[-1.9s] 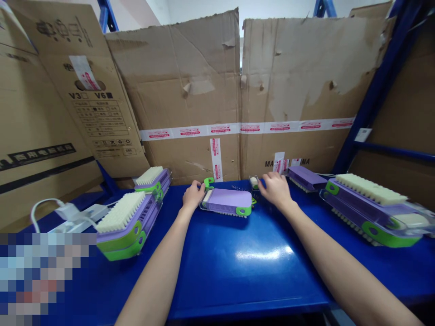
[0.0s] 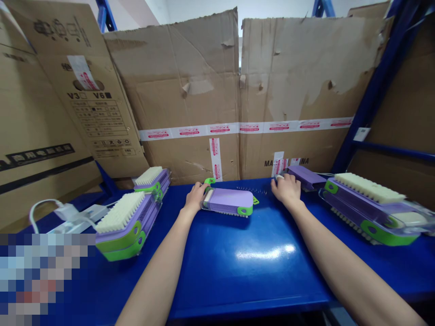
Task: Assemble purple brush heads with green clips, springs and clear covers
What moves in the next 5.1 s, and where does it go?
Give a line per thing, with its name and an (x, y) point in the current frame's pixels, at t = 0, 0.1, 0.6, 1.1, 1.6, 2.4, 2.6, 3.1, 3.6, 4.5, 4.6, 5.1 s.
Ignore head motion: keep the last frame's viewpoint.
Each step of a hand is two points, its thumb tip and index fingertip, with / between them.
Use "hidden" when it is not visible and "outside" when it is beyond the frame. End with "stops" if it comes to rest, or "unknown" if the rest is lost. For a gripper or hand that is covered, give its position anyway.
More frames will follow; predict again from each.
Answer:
purple scrub brush with green end: (229, 202) (229, 202) (229, 202) (229, 202) (229, 202) (229, 202) (229, 202) (229, 202) (229, 202) (232, 202) (237, 204) (246, 207)
metal coil spring: (251, 190) (251, 190) (251, 190) (251, 190) (251, 190) (247, 189) (255, 185) (291, 189) stops
small green plastic piece: (256, 200) (256, 200) (256, 200) (256, 200) (256, 200) (256, 200) (256, 200) (256, 200) (258, 197) (262, 192) (262, 192) (258, 188)
green U-shaped clip: (209, 182) (209, 182) (209, 182) (209, 182) (210, 182) (209, 182) (210, 182) (209, 182) (210, 183) (212, 182) (216, 182) (222, 185)
clear plastic cover: (206, 199) (206, 199) (206, 199) (206, 199) (206, 199) (206, 199) (206, 199) (206, 199) (206, 199) (209, 201) (212, 202) (222, 206)
left hand: (209, 191)/(210, 187) (209, 191)/(210, 187) (208, 191)/(210, 187) (209, 192)/(210, 187) (209, 192)/(210, 187) (209, 191)/(210, 187) (209, 191)/(210, 187) (209, 191)/(210, 186) (209, 191)/(209, 189) (213, 187)/(211, 190) (216, 185)/(214, 190) (225, 191)/(218, 193)
right hand: (274, 180)/(279, 181) (272, 181)/(278, 182) (274, 181)/(279, 182) (273, 183)/(276, 184) (278, 182)/(282, 181) (256, 189)/(256, 186) (262, 189)/(262, 185) (260, 185)/(262, 184) (251, 196)/(248, 194) (264, 194)/(263, 189) (262, 195)/(262, 190) (256, 191)/(255, 188)

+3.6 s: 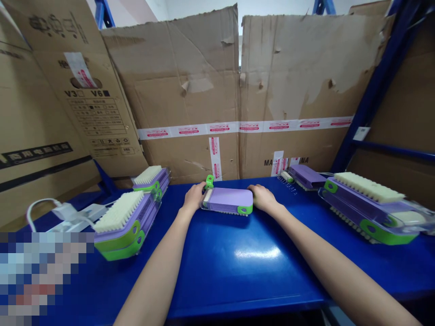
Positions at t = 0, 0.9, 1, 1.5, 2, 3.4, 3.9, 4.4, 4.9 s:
purple scrub brush with green end: (229, 201) (232, 202) (236, 203) (246, 206) (244, 213) (251, 218) stops
small green plastic piece: (258, 197) (262, 191) (261, 191) (257, 187) (248, 188) (284, 173) (285, 172) (283, 172) (288, 174)
green U-shaped clip: (209, 182) (212, 181) (215, 181) (221, 184) (226, 186) (234, 190) (234, 190) (234, 190) (229, 190)
clear plastic cover: (206, 198) (208, 200) (212, 201) (221, 205) (220, 200) (225, 204) stops
left hand: (208, 190)/(208, 188) (212, 186)/(210, 189) (216, 185)/(213, 189) (224, 191)/(218, 192) (226, 190)/(218, 186) (235, 195)/(226, 190) (235, 195)/(226, 191) stops
right hand: (250, 196)/(248, 193) (264, 194)/(263, 189) (262, 195)/(262, 190) (256, 190)/(255, 188) (246, 190)/(245, 189) (284, 173)/(282, 171) (289, 175)/(286, 174) (281, 172)/(283, 173) (239, 191)/(237, 187)

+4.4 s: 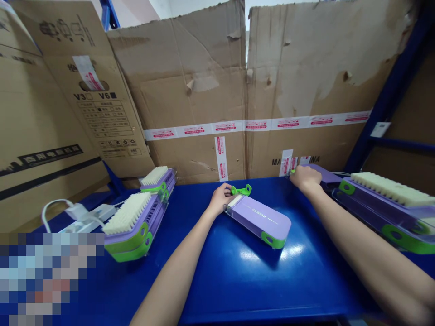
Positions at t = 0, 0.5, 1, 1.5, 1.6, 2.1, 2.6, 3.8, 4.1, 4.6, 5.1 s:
purple scrub brush with green end: (260, 221) (260, 221) (260, 221) (260, 221) (260, 221) (260, 221) (260, 221) (253, 190) (252, 184) (241, 188) (236, 188)
green U-shaped clip: (241, 190) (236, 191) (262, 183) (278, 176) (280, 175) (279, 174) (281, 173) (285, 176) stops
clear plastic cover: (232, 206) (232, 206) (232, 206) (232, 206) (232, 206) (232, 206) (232, 206) (260, 179) (266, 173) (259, 185) (255, 189)
small dark-handled screwdriver: hidden hidden hidden hidden hidden hidden (229, 195) (220, 183) (213, 195) (214, 191) (214, 188)
left hand: (242, 196)/(233, 191) (239, 194)/(235, 189) (241, 194)/(233, 191) (240, 194)/(233, 192) (239, 195)/(234, 192) (239, 196)/(235, 194) (237, 198)/(235, 197) (223, 185)/(217, 184) (249, 201)/(240, 180) (228, 195)/(227, 177) (211, 191)/(214, 189)
right hand: (290, 172)/(293, 172) (247, 192)/(244, 188) (264, 189)/(266, 186) (278, 184)/(280, 184) (279, 184)/(281, 182) (281, 181)/(283, 179) (277, 177)/(281, 175) unknown

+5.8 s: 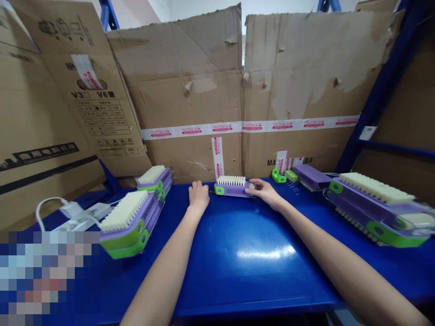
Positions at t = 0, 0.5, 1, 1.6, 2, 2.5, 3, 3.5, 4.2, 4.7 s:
purple scrub brush with green end: (232, 187) (231, 189) (226, 191) (225, 192) (222, 192) (217, 191) stops
left hand: (205, 192)/(206, 191) (201, 190)/(200, 188) (235, 201)/(228, 181) (233, 204)/(223, 185) (230, 201)/(217, 187) (227, 199)/(213, 187) unknown
right hand: (245, 190)/(248, 181) (244, 197)/(247, 181) (240, 201)/(240, 181) (240, 203)/(240, 181) (244, 200)/(244, 182) (245, 195)/(249, 185) (246, 194)/(254, 180) (247, 193)/(256, 175) (250, 192)/(254, 175) (251, 192)/(254, 176)

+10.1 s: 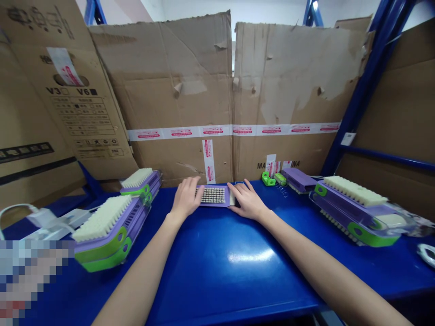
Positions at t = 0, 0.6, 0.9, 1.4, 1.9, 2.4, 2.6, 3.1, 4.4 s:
purple scrub brush with green end: (210, 196) (211, 195) (215, 195) (212, 193) (203, 193) (203, 193) (204, 193) (202, 195) (198, 196)
small dark-handled screwdriver: hidden (186, 182) (224, 186) (247, 178) (235, 190) (235, 190) (235, 190) (235, 193) (232, 193)
left hand: (203, 188)/(201, 181) (185, 186)/(184, 186) (215, 187)/(213, 185) (228, 202)/(226, 187) (219, 198)/(212, 183) (219, 200)/(215, 183) (222, 199)/(216, 184) (226, 196)/(224, 190) (223, 194)/(221, 188)
right hand: (230, 206)/(226, 184) (226, 206)/(225, 184) (227, 195)/(227, 185) (245, 179)/(240, 180) (237, 191)/(235, 190) (236, 192)/(235, 191) (236, 192)/(236, 191) (236, 195)/(235, 194) (234, 195)/(234, 195)

